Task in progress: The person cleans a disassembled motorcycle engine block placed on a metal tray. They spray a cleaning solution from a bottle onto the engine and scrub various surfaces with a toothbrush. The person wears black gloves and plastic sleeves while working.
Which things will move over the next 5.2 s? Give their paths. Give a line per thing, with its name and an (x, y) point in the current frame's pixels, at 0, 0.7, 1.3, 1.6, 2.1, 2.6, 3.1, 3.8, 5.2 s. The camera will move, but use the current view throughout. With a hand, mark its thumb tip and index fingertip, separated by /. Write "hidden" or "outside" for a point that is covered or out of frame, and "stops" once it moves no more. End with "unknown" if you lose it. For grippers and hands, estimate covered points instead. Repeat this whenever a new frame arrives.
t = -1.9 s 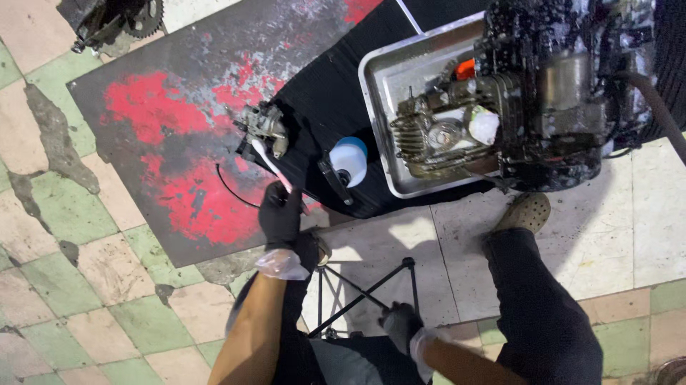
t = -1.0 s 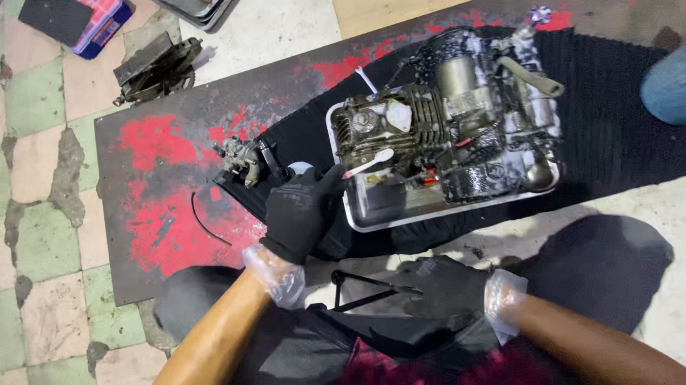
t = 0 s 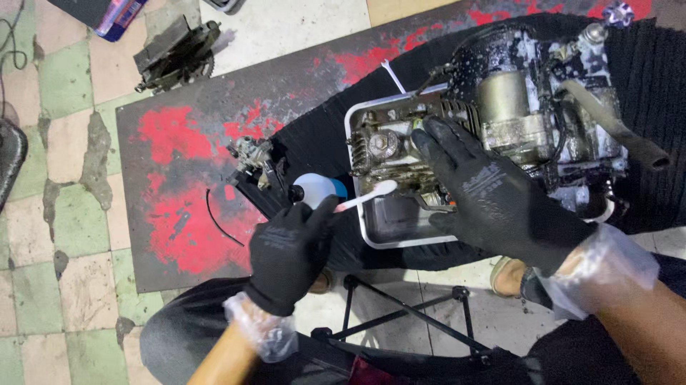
pink and white toothbrush: (356, 201) (355, 210) (359, 194) (384, 186) (366, 195) (399, 183) (372, 186) (377, 183) (308, 255)
left hand: (330, 229)/(334, 198) (329, 240)/(331, 209) (326, 225)/(333, 190) (356, 206)/(361, 176) (348, 212)/(320, 212) (382, 199)/(358, 194) (353, 202)/(329, 199) (354, 201)/(331, 200) (303, 262)/(286, 264)
right hand: (421, 224)/(419, 131) (419, 204)/(425, 128) (421, 204)/(420, 125) (420, 200)/(419, 123) (422, 203)/(422, 125) (424, 204)/(418, 127) (431, 198)/(425, 118) (422, 199)/(419, 121) (290, 182)/(288, 166)

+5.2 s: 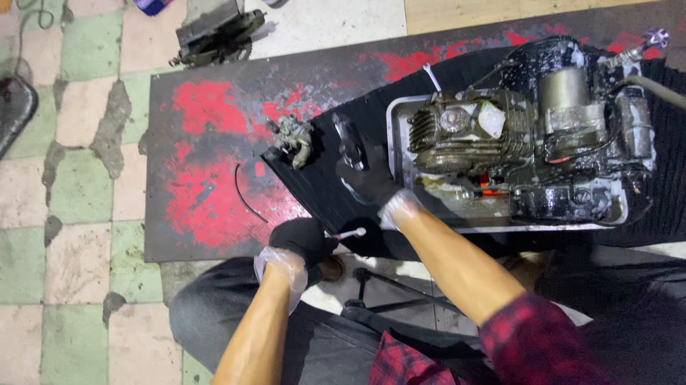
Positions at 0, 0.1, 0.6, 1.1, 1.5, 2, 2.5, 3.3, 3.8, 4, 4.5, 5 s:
pink and white toothbrush: (341, 235) (342, 237) (369, 227) (372, 222) (373, 216) (435, 165) (428, 158) (413, 147) (441, 144) (459, 141) (417, 147) (465, 153)
spray bottle with black trigger: (354, 160) (362, 169) (496, 248) (497, 251) (492, 249) (487, 247) (491, 242) (499, 234) (497, 230) (493, 232) (494, 228) (495, 225)
left hand: (337, 241)/(317, 243) (334, 245)/(315, 243) (359, 234)/(334, 234) (362, 229)/(339, 229) (366, 225)/(341, 227) (423, 172)/(392, 177) (409, 164)/(386, 163) (399, 153)/(382, 146) (424, 147)/(398, 147) (437, 148)/(414, 146) (402, 156)/(383, 155) (452, 159)/(435, 149)
right hand: (342, 157)/(339, 144) (369, 142)/(352, 159) (466, 228)/(484, 185) (468, 233)/(468, 196) (468, 229)/(478, 202) (458, 230)/(475, 197) (460, 231)/(478, 198) (463, 229)/(481, 194) (461, 227)/(477, 194) (461, 227)/(476, 195) (461, 227)/(474, 194) (460, 225)/(477, 190)

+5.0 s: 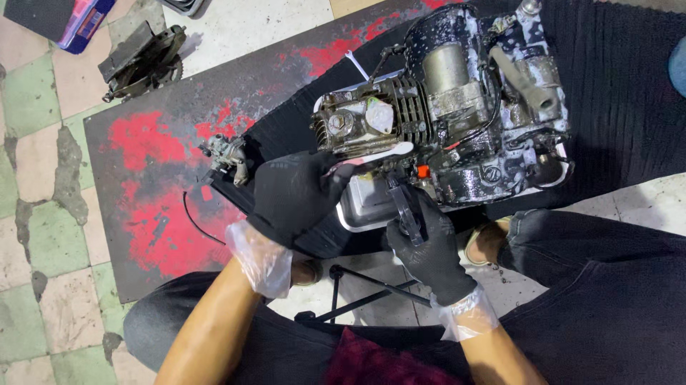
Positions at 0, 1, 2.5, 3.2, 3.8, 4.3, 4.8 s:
pink and white toothbrush: (368, 158) (325, 171) (383, 154) (381, 161) (389, 164) (378, 161) (358, 171)
spray bottle with black trigger: (407, 228) (412, 231) (403, 220) stops
left hand: (352, 169)/(341, 159) (305, 186)/(283, 187) (375, 163)/(346, 169) (375, 167)/(346, 178) (378, 173)/(349, 177) (365, 171)/(335, 172) (343, 178)/(321, 177)

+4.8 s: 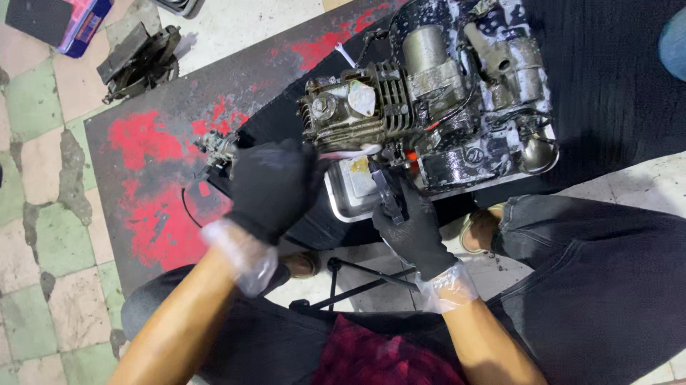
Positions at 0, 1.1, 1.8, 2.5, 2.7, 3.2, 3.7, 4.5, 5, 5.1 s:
pink and white toothbrush: (343, 155) (369, 151) (367, 161) (369, 149) (372, 155) (369, 156) (322, 170) (322, 163) (279, 148) (268, 139)
spray bottle with black trigger: (390, 203) (397, 211) (395, 215) (398, 207) (400, 216) (400, 215) (401, 218) (381, 217) (295, 213) (287, 211)
left hand: (328, 163)/(307, 163) (355, 169)/(352, 176) (355, 174)/(354, 175) (355, 169)/(354, 177) (357, 174)/(356, 177) (355, 172)/(352, 178) (308, 187)/(299, 195) (305, 175)/(287, 181) (260, 165)/(255, 167) (249, 163)/(249, 165)
right hand: (377, 209)/(384, 173) (384, 205)/(391, 171) (385, 203)/(393, 166) (386, 209)/(395, 174) (387, 202)/(395, 173) (386, 204)/(391, 171) (390, 204)/(398, 171) (372, 217)/(375, 187) (293, 219)/(284, 192) (286, 214)/(276, 188)

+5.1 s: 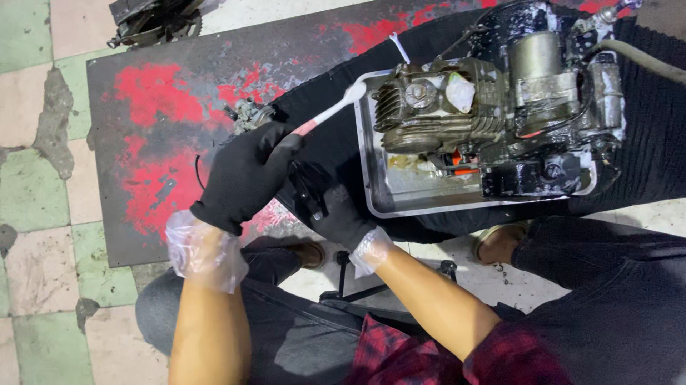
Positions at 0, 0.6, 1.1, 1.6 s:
pink and white toothbrush: (322, 117) (401, 140) (438, 159) (439, 150)
spray bottle with black trigger: (309, 199) (302, 219) stops
left hand: (297, 140)/(290, 142) (384, 184)/(383, 187) (427, 212)/(419, 192) (411, 163)/(375, 121)
right hand: (303, 202)/(298, 172) (409, 208)/(404, 174) (451, 184)/(448, 177) (492, 215)/(462, 152)

